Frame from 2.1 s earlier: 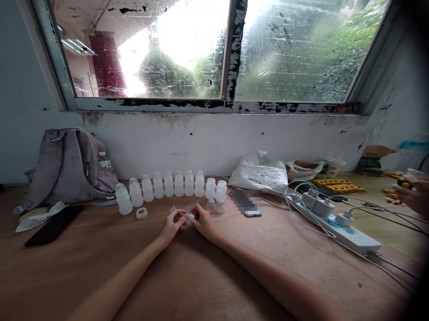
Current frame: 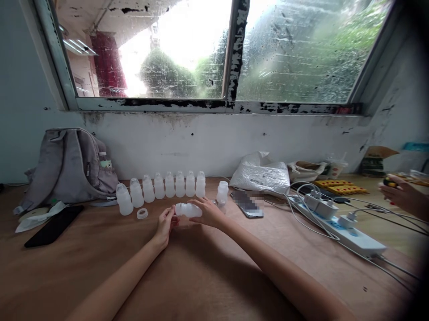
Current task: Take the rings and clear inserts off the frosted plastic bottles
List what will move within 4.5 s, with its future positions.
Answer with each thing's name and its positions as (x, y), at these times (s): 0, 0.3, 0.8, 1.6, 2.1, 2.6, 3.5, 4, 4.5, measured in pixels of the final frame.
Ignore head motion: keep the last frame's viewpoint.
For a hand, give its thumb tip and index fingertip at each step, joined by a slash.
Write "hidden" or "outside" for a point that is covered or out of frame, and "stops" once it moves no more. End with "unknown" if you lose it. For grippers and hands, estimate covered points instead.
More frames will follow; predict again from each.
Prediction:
frosted plastic bottle: (192, 210) (192, 212) (193, 211) (195, 213) (196, 212) (195, 213) (181, 223) (183, 228) (187, 210)
white ring with clear teat: (178, 210) (180, 210) (181, 210) (184, 212) (185, 211) (184, 210) (170, 212) (170, 211) (182, 196)
left hand: (175, 206)/(178, 209) (177, 207)/(178, 210) (178, 207)/(178, 210) (179, 212)/(177, 205) (179, 211)/(180, 205) (178, 207)/(179, 205) (178, 205)/(170, 203) (178, 204)/(169, 196) (187, 212)/(186, 204)
right hand: (192, 220)/(188, 203) (193, 219)/(187, 202) (193, 220)/(187, 203) (195, 223)/(189, 204) (195, 223)/(190, 206) (192, 224)/(188, 208) (175, 235)/(179, 215) (176, 228)/(180, 213) (186, 207)/(186, 200)

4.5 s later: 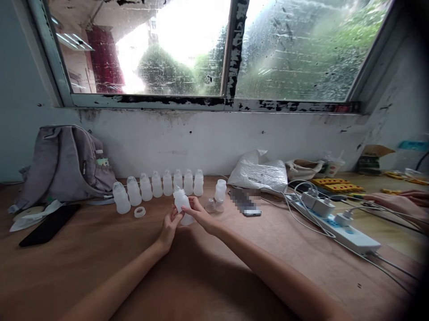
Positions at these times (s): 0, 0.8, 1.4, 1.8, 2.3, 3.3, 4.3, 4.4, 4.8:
frosted plastic bottle: (184, 209) (177, 216) (181, 218) (181, 220) (180, 222) (200, 187) (207, 186) stops
white ring with clear teat: (179, 194) (184, 201) (190, 204) (191, 206) (190, 211) (206, 176) (210, 177) stops
white screw ring: (139, 212) (139, 212) (139, 212) (139, 212) (139, 212) (139, 212) (156, 212) (158, 212) (165, 212)
clear dome cap: (210, 206) (211, 200) (198, 196) (196, 200) (194, 206) (206, 172) (210, 172) stops
left hand: (184, 211)/(183, 202) (184, 214)/(179, 203) (183, 213)/(185, 209) (184, 214)/(186, 209) (183, 215)/(186, 213) (174, 209)/(172, 203) (152, 213)/(151, 205) (157, 216)/(157, 208) (169, 214)/(167, 208)
right hand: (184, 206)/(183, 199) (208, 197)/(207, 195) (200, 192)/(198, 196) (198, 193)/(197, 198) (196, 200)/(197, 204) (204, 172)/(205, 169) (204, 174)/(205, 170) (193, 187)/(192, 184) (179, 215)/(180, 211)

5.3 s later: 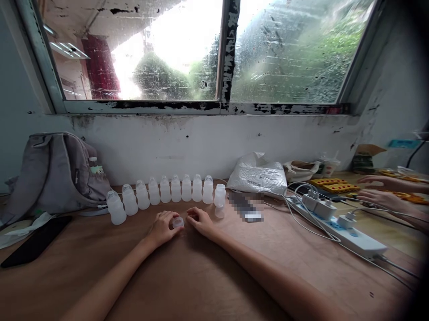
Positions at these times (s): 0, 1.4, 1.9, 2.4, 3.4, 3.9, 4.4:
frosted plastic bottle: (220, 194) (220, 194) (220, 194) (220, 194) (194, 208) (187, 224) (188, 222)
white screw ring: (178, 223) (184, 222) (185, 222) (185, 223) (174, 215) (176, 220) (177, 217)
clear silicone teat: (186, 218) (183, 224) (184, 224) (181, 224) (168, 218) hidden hidden
left hand: (182, 228)/(180, 218) (182, 227)/(185, 224) (185, 226)/(185, 223) (182, 220)/(182, 217) (171, 211)/(174, 219) (173, 215)/(173, 216) (174, 216)/(174, 213)
right hand: (189, 218)/(187, 214) (188, 222)/(189, 221) (190, 222)/(190, 220) (189, 222)/(187, 218) (196, 213)/(197, 200) (188, 228)/(184, 212) (188, 226)/(186, 210)

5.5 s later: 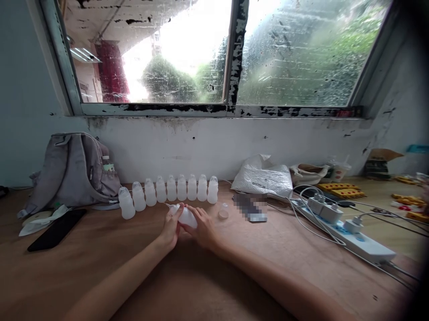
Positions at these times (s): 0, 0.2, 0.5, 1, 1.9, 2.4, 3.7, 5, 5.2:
frosted plastic bottle: (188, 218) (185, 229) (184, 220) (181, 223) (179, 213) (182, 222) (184, 219) (194, 224) (199, 233)
white screw ring: (176, 210) (175, 210) (173, 204) (175, 201) (177, 195) (188, 207) (199, 209) stops
clear silicone teat: (170, 207) (171, 203) (168, 198) (172, 195) (177, 189) (191, 201) (204, 205) hidden hidden
clear dome cap: (223, 212) (223, 212) (223, 212) (223, 212) hidden hidden (202, 207) stops
right hand: (185, 224)/(185, 208) (184, 216)/(177, 220) (185, 215)/(177, 219) (179, 237)/(180, 223) (206, 203)/(207, 204) (219, 206)/(219, 203) (205, 197)/(205, 209) (202, 197)/(205, 207) (196, 200)/(204, 210)

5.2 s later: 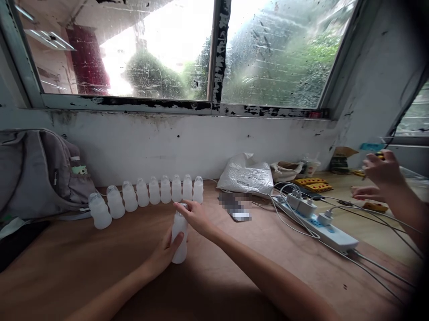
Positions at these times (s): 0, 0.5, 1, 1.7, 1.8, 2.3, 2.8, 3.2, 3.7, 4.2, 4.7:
frosted plastic bottle: (179, 242) (172, 231) (169, 230) (208, 194) (208, 195) (209, 194) (209, 194) (209, 194) (209, 193) (190, 204) (180, 213)
white screw ring: (181, 216) (176, 217) (167, 217) (209, 185) (209, 187) (209, 184) (209, 184) (209, 184) (209, 185) (178, 202) (170, 217)
clear silicone teat: hidden (178, 212) (167, 210) (209, 181) (209, 182) (209, 181) (209, 181) (209, 181) (210, 181) (173, 203) hidden
clear dome cap: (182, 210) (177, 213) (167, 212) (209, 182) (209, 183) (209, 182) (209, 182) (209, 182) (210, 182) (172, 203) (167, 218)
left hand: (182, 232)/(186, 232) (179, 239)/(173, 224) (178, 246)/(171, 225) (172, 241)/(168, 228) (171, 241)/(168, 228) (171, 241)/(168, 228) (171, 242)/(169, 229) (171, 240)/(169, 229) (176, 216)/(178, 216) (172, 214)/(176, 204) (171, 221)/(169, 214)
right hand: (177, 205)/(186, 215) (175, 225)/(181, 219) (168, 242)/(169, 226) (207, 204)/(210, 196) (207, 205)/(211, 196) (213, 209)/(221, 199) (210, 212)/(208, 209) (185, 228)/(182, 228) (206, 200)/(218, 195) (193, 206)/(197, 196) (189, 214)/(181, 203)

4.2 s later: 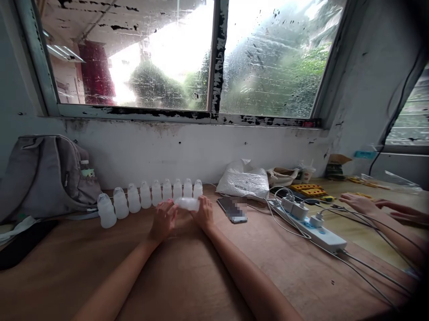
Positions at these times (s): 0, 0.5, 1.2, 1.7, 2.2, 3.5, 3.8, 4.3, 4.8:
frosted plastic bottle: (191, 204) (181, 212) (178, 214) (181, 214) (186, 210) stops
white screw ring: (180, 202) (172, 215) (169, 217) (172, 215) (178, 208) (176, 209) stops
clear dome cap: (175, 202) (169, 216) (164, 219) (167, 216) (147, 218) hidden (135, 220) stops
left hand: (174, 213)/(178, 204) (173, 220)/(171, 214) (170, 230)/(164, 227) (171, 225)/(163, 225) (150, 226)/(146, 214) (152, 222)/(154, 208) (177, 215)/(178, 207) (176, 216)/(175, 211) (177, 216)/(176, 210)
right hand: (193, 207)/(197, 198) (190, 214)/(183, 203) (187, 213)/(180, 205) (186, 215)/(183, 206) (190, 214)/(190, 204) (188, 216)/(188, 209) (187, 218)/(187, 210) (188, 216)/(185, 209) (191, 214)/(185, 206)

